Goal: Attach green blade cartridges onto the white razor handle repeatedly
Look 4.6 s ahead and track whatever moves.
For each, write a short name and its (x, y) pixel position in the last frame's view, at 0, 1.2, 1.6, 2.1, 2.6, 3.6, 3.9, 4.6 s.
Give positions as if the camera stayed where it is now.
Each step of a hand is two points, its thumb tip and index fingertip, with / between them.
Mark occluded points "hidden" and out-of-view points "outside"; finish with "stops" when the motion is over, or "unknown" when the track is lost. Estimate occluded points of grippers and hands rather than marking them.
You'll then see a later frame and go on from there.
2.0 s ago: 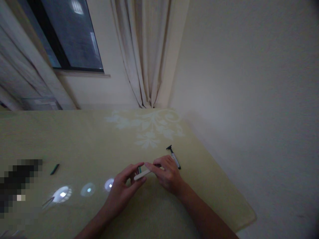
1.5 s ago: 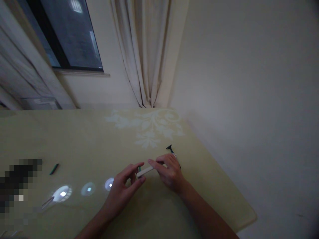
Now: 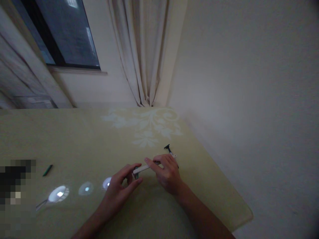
white toothbrush with dark bristles: (150, 166) (154, 162) (153, 163) (154, 161) (150, 167) (153, 165) (146, 172) (152, 165)
right hand: (153, 164)/(145, 159) (157, 160)/(148, 156) (156, 161)/(148, 158) (157, 160)/(148, 156) (153, 164)/(146, 160) (156, 161)/(147, 159) (149, 169)/(140, 165) (155, 163)/(147, 159)

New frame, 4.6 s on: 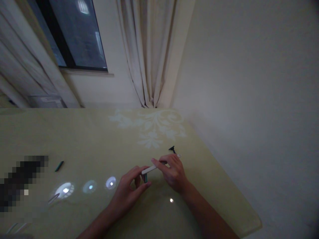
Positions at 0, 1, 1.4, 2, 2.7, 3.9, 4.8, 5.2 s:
white toothbrush with dark bristles: (157, 166) (155, 170) (158, 163) (186, 143) (179, 151) (170, 159) (145, 162) (144, 162)
green blade cartridge: (146, 177) (144, 172) (142, 172) (169, 157) (168, 157) (160, 160) (126, 163) (126, 163)
white and black razor handle: (175, 153) (175, 153) (175, 153) (175, 153) (175, 153) (175, 153) (175, 153) (135, 172)
left hand: (149, 180)/(150, 167) (147, 178)/(148, 166) (144, 173)/(144, 161) (168, 156)/(166, 151) (166, 156)/(163, 150) (160, 160)/(158, 155) (127, 163)/(127, 156) (140, 169)/(133, 174)
right hand: (160, 164)/(152, 160) (157, 168)/(149, 163) (160, 162)/(151, 158) (184, 140)/(179, 142) (177, 149)/(176, 149) (166, 155)/(166, 154) (145, 159)/(141, 155) (142, 162)/(140, 153)

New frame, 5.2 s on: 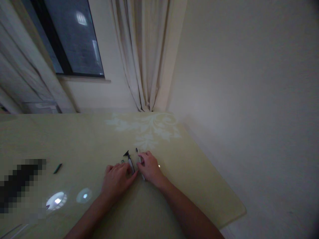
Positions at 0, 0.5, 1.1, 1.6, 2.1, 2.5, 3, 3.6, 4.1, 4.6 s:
white and black razor handle: (131, 164) (131, 164) (141, 162) (148, 166) (146, 181) (145, 184) (143, 183) stops
dark green blade cartridge: (126, 153) (129, 152) (145, 145) (140, 159) (136, 179) (136, 183) (135, 182) stops
left hand: (136, 170)/(130, 175) (133, 171)/(128, 177) (137, 172)/(134, 177) (129, 167)/(132, 164) (139, 190)/(143, 172) (138, 196)/(144, 175) (136, 194)/(141, 175) (135, 195)/(141, 174) stops
right hand: (139, 163)/(136, 155) (137, 163)/(137, 155) (142, 153)/(139, 162) (144, 166)/(139, 175) (143, 176)/(146, 195) (142, 183)/(152, 194) stops

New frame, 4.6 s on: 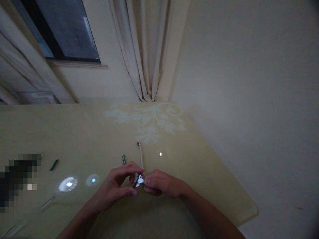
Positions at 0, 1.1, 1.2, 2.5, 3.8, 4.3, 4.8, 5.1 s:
white and black razor handle: (145, 182) (145, 181) (145, 181) (162, 160) (183, 139) (184, 137) (183, 137) (180, 138)
dark green blade cartridge: (136, 180) (135, 180) (136, 180) (148, 165) (168, 144) (168, 145) (169, 146) (170, 147)
left hand: (138, 193)/(143, 171) (139, 193)/(144, 170) (139, 194)/(143, 170) (148, 165)/(148, 154) (167, 146)/(164, 141) (167, 145)/(164, 141) (168, 145)/(165, 140) (146, 150)/(145, 145)
right hand: (144, 183)/(157, 191) (145, 181)/(157, 190) (145, 180)/(157, 190) (153, 170)/(161, 166) (177, 137)/(180, 141) (177, 136)/(181, 140) (177, 136)/(181, 139) (174, 138)/(178, 144)

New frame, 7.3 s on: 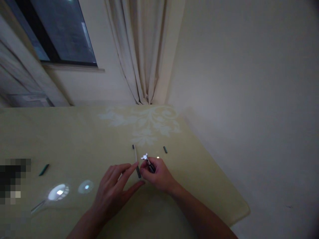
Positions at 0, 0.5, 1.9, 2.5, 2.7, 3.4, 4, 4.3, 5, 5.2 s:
green blade cartridge: (139, 172) (138, 173) (130, 173) (130, 175) (130, 176) (130, 176) (130, 177) (130, 178) (133, 181) (133, 182)
white and black razor handle: (150, 165) (149, 167) (141, 174) (141, 176) (141, 177) (141, 178) (140, 178) (141, 178) (142, 183) (142, 183)
left hand: (138, 178)/(137, 165) (135, 176)/(137, 166) (135, 180)/(135, 163) (133, 186)/(135, 166) (134, 187)/(135, 167) (134, 187)/(136, 167) (136, 190)/(137, 168) (136, 190)/(139, 167) (138, 194)/(141, 171) (139, 195)/(141, 171)
right hand: (140, 171)/(143, 172) (137, 173)/(141, 174) (141, 172)/(143, 190) (140, 174)/(147, 190) (139, 175)/(147, 191) (140, 176)/(146, 192) (139, 177)/(148, 191) (139, 178)/(149, 191) (139, 184)/(150, 193) (139, 185)/(149, 195)

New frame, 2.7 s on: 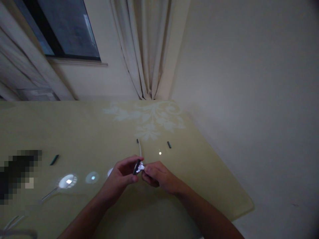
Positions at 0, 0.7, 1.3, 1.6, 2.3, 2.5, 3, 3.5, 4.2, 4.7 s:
green blade cartridge: (137, 167) (137, 167) (137, 168) (137, 170) (139, 174) stops
left hand: (139, 178)/(140, 160) (139, 179)/(140, 160) (141, 181)/(142, 161) (141, 182)/(144, 160) (143, 186)/(145, 164) (143, 186)/(145, 164) (145, 184)/(147, 163) stops
right hand: (145, 167)/(151, 182) (145, 168)/(151, 183) (144, 170)/(152, 183) (144, 170)/(154, 183) (144, 176)/(154, 185) stops

